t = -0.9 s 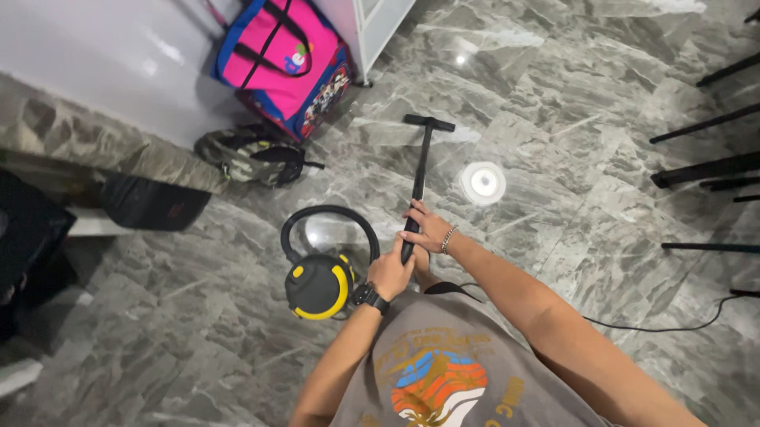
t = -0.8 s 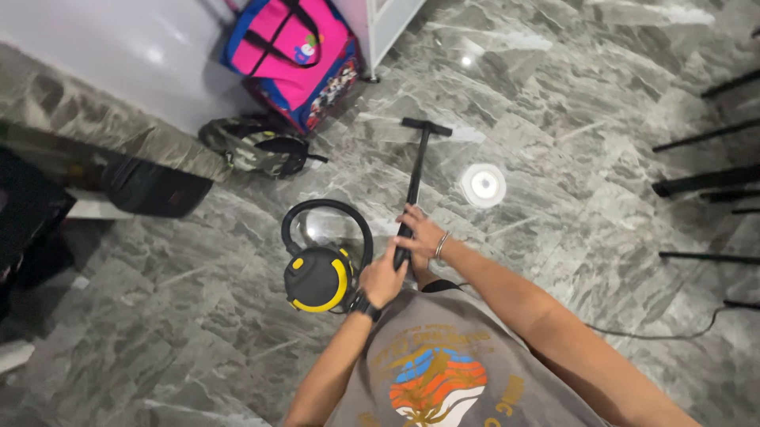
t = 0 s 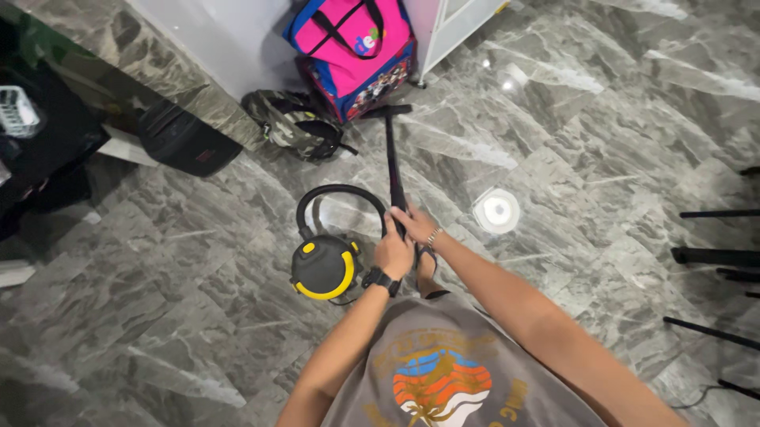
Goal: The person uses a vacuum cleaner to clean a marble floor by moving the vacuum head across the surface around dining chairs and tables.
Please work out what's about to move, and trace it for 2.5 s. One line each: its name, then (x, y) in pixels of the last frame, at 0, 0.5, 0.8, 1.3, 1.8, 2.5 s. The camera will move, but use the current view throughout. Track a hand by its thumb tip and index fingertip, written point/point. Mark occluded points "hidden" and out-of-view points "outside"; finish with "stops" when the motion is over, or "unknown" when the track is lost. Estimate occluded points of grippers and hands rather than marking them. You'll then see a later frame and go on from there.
black vacuum wand with floor head and hose: (394, 176) (436, 175) (437, 185) (423, 177) (434, 168) (448, 187)
left hand: (409, 233)/(385, 211) (469, 241)/(463, 205) (480, 279)/(479, 258) (468, 262)/(474, 240) (471, 232)/(481, 222) (482, 248)/(497, 234)
right hand: (390, 217)/(399, 197) (458, 249)/(454, 250) (470, 290)/(479, 273) (463, 268)/(474, 260) (472, 251)/(478, 230) (495, 266)/(505, 238)

